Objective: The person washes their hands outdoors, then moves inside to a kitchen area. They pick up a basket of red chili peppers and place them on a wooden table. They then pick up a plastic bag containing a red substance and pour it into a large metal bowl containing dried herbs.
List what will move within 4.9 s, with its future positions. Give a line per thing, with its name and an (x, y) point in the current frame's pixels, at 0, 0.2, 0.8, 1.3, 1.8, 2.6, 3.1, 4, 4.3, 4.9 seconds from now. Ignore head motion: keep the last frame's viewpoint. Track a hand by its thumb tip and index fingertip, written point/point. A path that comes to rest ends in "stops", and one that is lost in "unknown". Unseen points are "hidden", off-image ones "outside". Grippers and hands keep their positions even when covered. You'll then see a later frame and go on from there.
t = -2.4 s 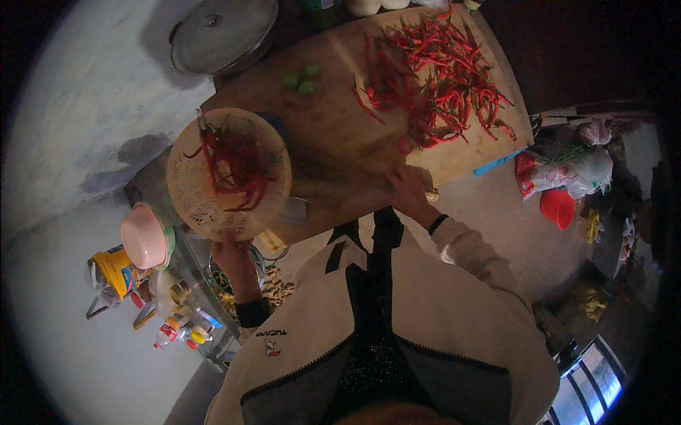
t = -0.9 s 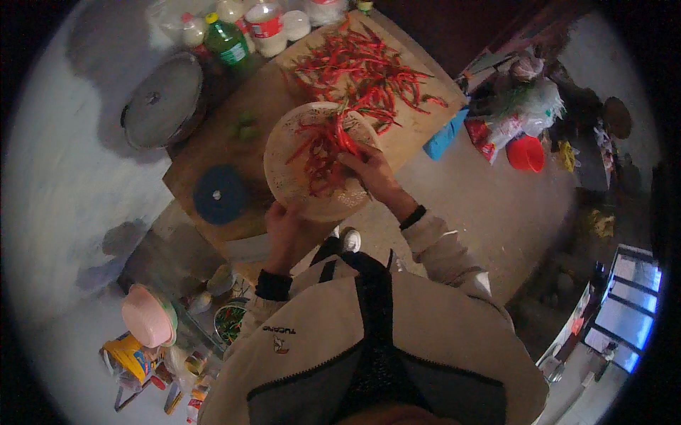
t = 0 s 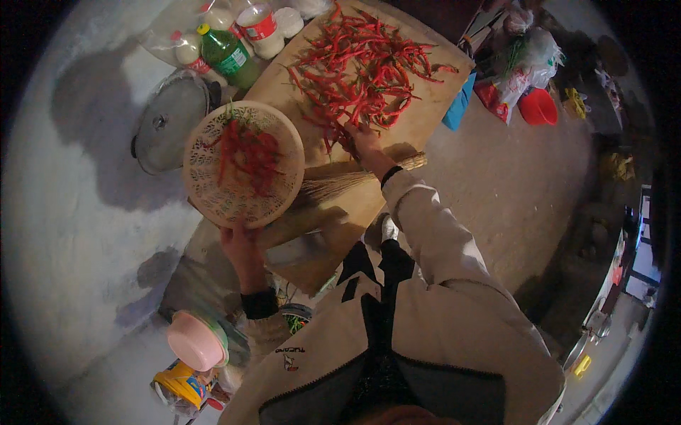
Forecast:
beige plastic colander basket: (244, 165) (249, 167) (244, 161) (252, 154) (300, 140) (313, 152) (273, 139) (236, 167) (251, 156) (273, 147)
bunch of red chili peppers: (249, 154) (251, 156) (243, 150) (251, 144) (300, 126) (314, 141) (285, 110) (224, 152) (237, 142) (261, 140)
left hand: (243, 218)/(236, 210) (241, 219)/(238, 212) (234, 212)/(232, 205) (238, 205)/(239, 203) (279, 185)/(280, 181) (286, 191)/(288, 189) (259, 183)/(259, 179) (225, 217)/(224, 213) (238, 205)/(238, 200) (255, 190)/(255, 187)
right hand: (347, 124)/(345, 126) (354, 127)/(355, 125) (374, 123)/(383, 124) (321, 128)/(329, 113) (310, 167)/(297, 129) (323, 168)/(313, 145) (304, 106)/(299, 90) (293, 91)/(291, 80) (276, 99)/(263, 87) (277, 133)/(259, 122)

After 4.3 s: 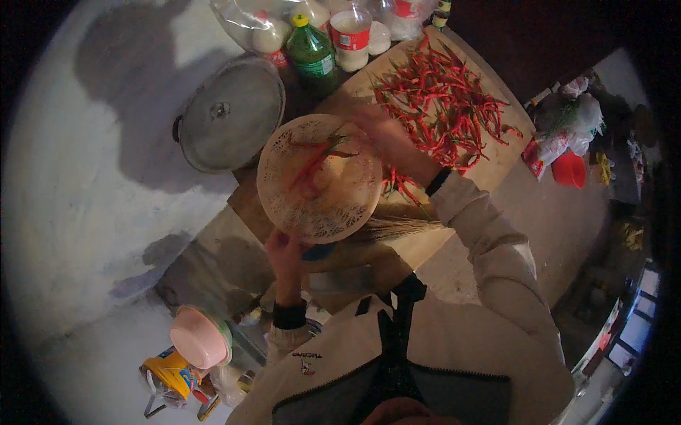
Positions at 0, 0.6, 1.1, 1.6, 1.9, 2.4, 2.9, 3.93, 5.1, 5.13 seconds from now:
beige plastic colander basket: (319, 178) (351, 176) (338, 182) (334, 172) (348, 170) (377, 173) (389, 175) (412, 170) (498, 216) (510, 238)
bunch of red chili peppers: (316, 165) (340, 171) (395, 81) (470, 77) (518, 128) (485, 156) (488, 146) (485, 138) stops
left hand: (296, 228)/(294, 221) (321, 219)/(318, 213) (310, 227)/(308, 222) (307, 222)/(306, 217) (316, 219)/(312, 212) (333, 214)/(330, 209) (340, 215)/(337, 208) (370, 208)/(368, 208) (434, 242)/(432, 241) (450, 257)/(450, 253)
right hand: (361, 125)/(352, 109) (356, 163)/(340, 146) (397, 98)/(402, 90) (464, 87)/(465, 81) (506, 134)/(506, 131) (486, 157)/(490, 157) (496, 151)/(500, 144) (388, 194)/(385, 181) (515, 255)/(497, 247) (521, 266)/(504, 256)

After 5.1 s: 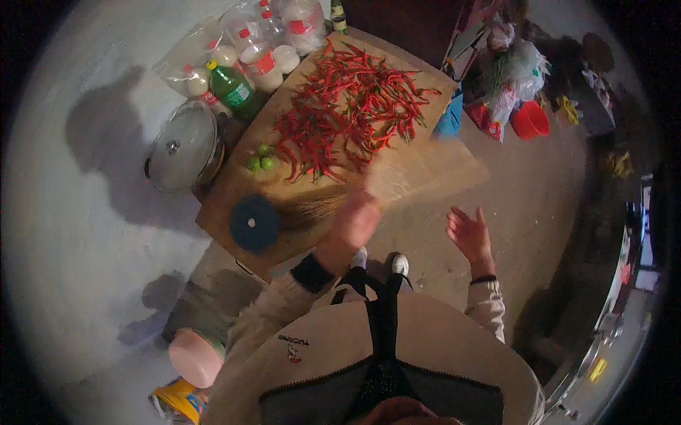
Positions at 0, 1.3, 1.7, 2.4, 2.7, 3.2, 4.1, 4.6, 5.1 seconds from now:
beige plastic colander basket: (424, 173) (497, 221) (443, 209) (169, 163) (171, 155) (176, 148) stops
left hand: (370, 211)/(369, 207) (434, 223)/(455, 226) (389, 218)/(404, 211) (170, 193)/(174, 191) (174, 188)/(181, 188) (169, 194)/(169, 195) (436, 292)/(434, 289) (489, 253)/(490, 245) (482, 232)/(475, 222)
right hand: (474, 210)/(454, 208) (513, 241)/(507, 234) (489, 206)/(480, 199) (405, 197)/(397, 198) (400, 204)/(391, 205) (385, 219)/(381, 218) (527, 315)/(526, 307) (507, 284)/(501, 276) (526, 233)/(522, 225)

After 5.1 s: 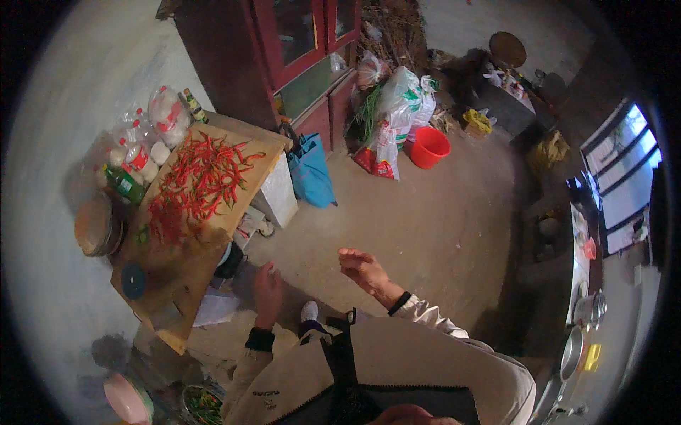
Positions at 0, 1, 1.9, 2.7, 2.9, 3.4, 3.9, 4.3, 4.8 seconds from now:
clear plastic bag of red chili powder: (370, 71) (370, 71) (370, 71) (370, 71) (370, 71) (374, 72) (372, 72) (376, 57) (438, 61)
left hand: (282, 271)/(276, 263) (330, 403)/(327, 398) (359, 293)/(356, 294) (377, 138)/(373, 141) (378, 110)/(374, 112) (374, 87)/(368, 82) (370, 80)/(367, 79) (373, 51)/(369, 49) (427, 56)/(426, 55)
right hand: (345, 262)/(340, 255) (323, 400)/(321, 399) (425, 269)/(419, 266) (435, 203)/(432, 204) (440, 190)/(436, 190) (440, 182)/(438, 185) (432, 180)/(430, 185) (434, 166)/(432, 171) (461, 79)/(465, 76)

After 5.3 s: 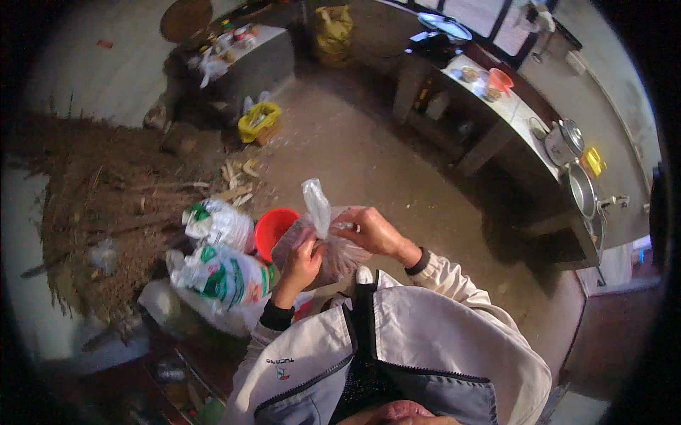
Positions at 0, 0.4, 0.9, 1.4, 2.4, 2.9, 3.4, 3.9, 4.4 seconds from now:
clear plastic bag of red chili powder: (321, 246) (397, 173) (377, 96) (358, 46) (310, 5) outside outside outside (244, 5)
left hand: (324, 246)/(322, 235) (366, 189)/(367, 177) (372, 112)/(373, 104) (341, 56)/(339, 53) (302, 14)/(301, 14) (284, 0)/(285, 4) outside outside (241, 12)/(242, 15)
right hand: (337, 233)/(333, 221) (405, 153)/(397, 153) (407, 110)/(404, 103) (382, 53)/(380, 50) (324, 9)/(321, 7) outside/(317, 0) outside (266, 2)/(265, 4) (249, 4)/(248, 6)

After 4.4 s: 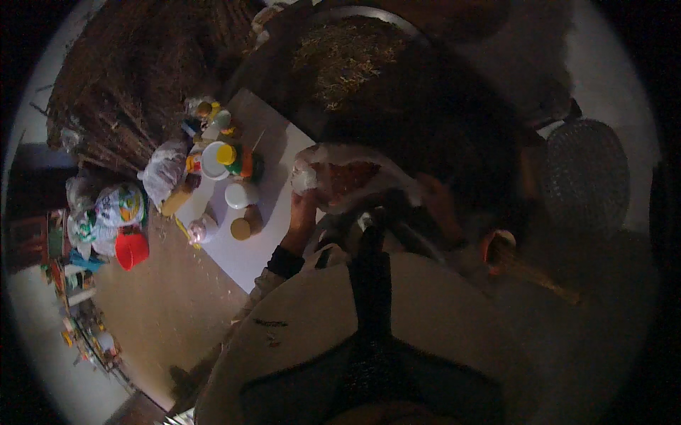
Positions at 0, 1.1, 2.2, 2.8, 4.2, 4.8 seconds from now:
clear plastic bag of red chili powder: (351, 181) (343, 181) (339, 182) (341, 175) (339, 162) (337, 160)
handful of red chili powder: hidden hidden hidden (351, 161) (374, 47) (341, 65)
left hand: (309, 181)/(319, 178) (315, 202)/(311, 189) (304, 202)/(304, 186) (301, 185)/(305, 174) (317, 179)/(318, 180) (312, 172)/(325, 183)
right hand: (421, 178)/(419, 171) (333, 197)/(325, 185) (352, 174)/(336, 167) (355, 162)/(341, 157) (373, 48)/(376, 44) (345, 64)/(345, 56)

